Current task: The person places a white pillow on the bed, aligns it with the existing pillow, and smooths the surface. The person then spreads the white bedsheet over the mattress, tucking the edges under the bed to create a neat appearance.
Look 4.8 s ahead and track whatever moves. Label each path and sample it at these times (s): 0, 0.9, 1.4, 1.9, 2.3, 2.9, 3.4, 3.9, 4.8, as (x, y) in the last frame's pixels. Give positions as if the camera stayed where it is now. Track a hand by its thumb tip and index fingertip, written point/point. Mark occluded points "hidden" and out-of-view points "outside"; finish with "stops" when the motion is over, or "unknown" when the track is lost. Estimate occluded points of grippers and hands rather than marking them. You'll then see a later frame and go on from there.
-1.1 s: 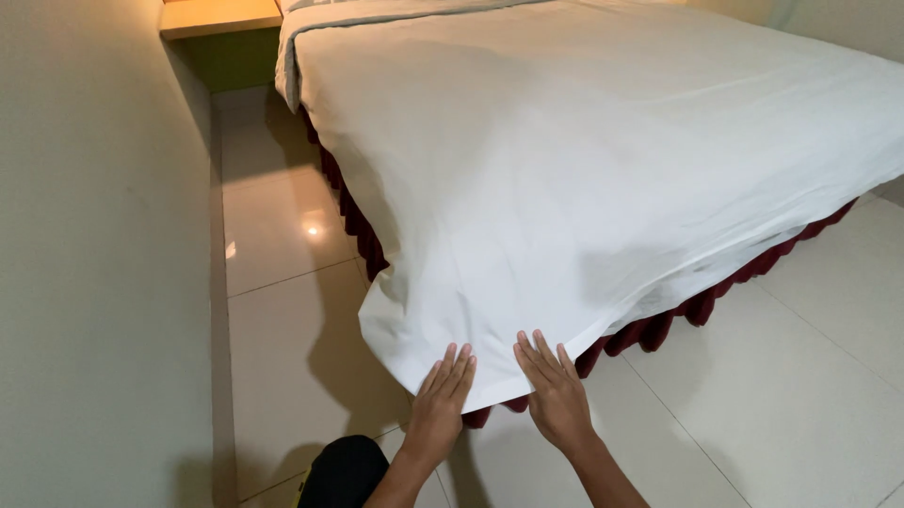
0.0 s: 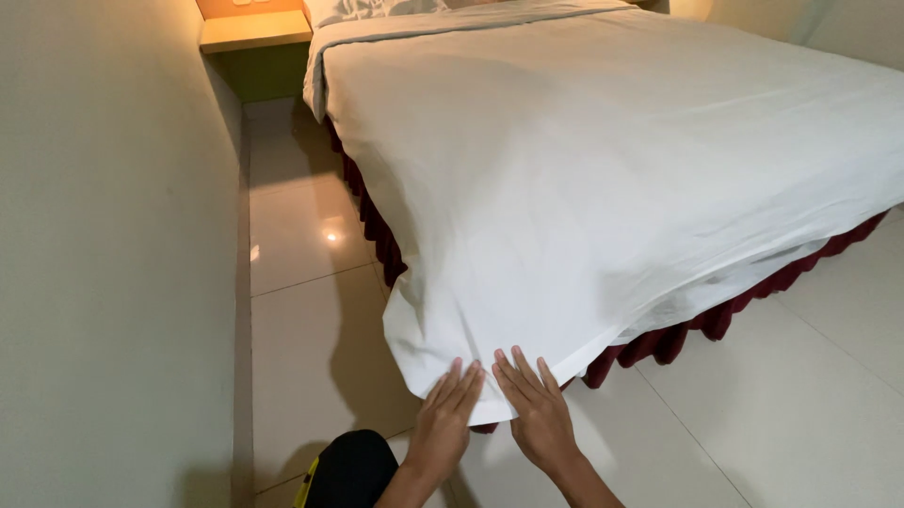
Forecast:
white bedsheet: (572, 176) (567, 174) (570, 169) (559, 165) (551, 159) (543, 168) (538, 177) stops
left hand: (447, 408)/(481, 372) (466, 402)/(457, 361) (488, 306)/(471, 256) (491, 330)/(474, 279) (484, 325)/(438, 282) (463, 267)/(427, 242) (456, 288)/(421, 255) (445, 344)/(404, 311) (491, 257)/(479, 234)
right hand: (526, 400)/(493, 365) (520, 403)/(489, 362) (504, 401)/(503, 371) (489, 278)/(490, 253) (499, 272)/(494, 248) (497, 274)/(494, 253) (497, 278)/(493, 256) (499, 275)/(493, 251) (496, 279)/(493, 260)

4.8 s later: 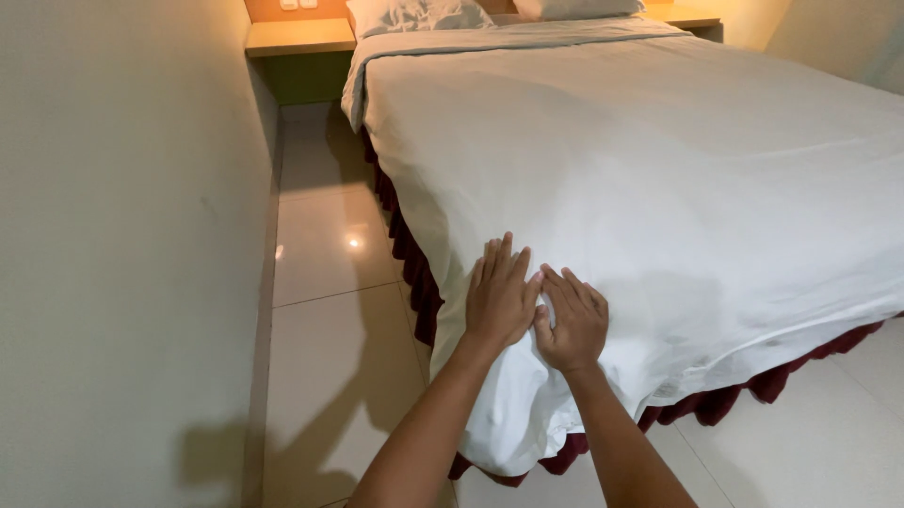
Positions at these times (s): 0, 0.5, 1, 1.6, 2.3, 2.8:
white bedsheet: (593, 195) (609, 189) (618, 195) (628, 178) (754, 74) (754, 74)
left hand: (539, 276)/(525, 249) (538, 284)/(523, 252) (540, 291)/(527, 257) (540, 293)/(526, 261) (541, 362)/(533, 312) (561, 323)/(546, 242)
right hand: (543, 300)/(540, 279) (556, 313)/(558, 280) (589, 282)/(606, 253) (566, 296)/(574, 267) (627, 363)/(628, 323) (861, 397)/(859, 319)

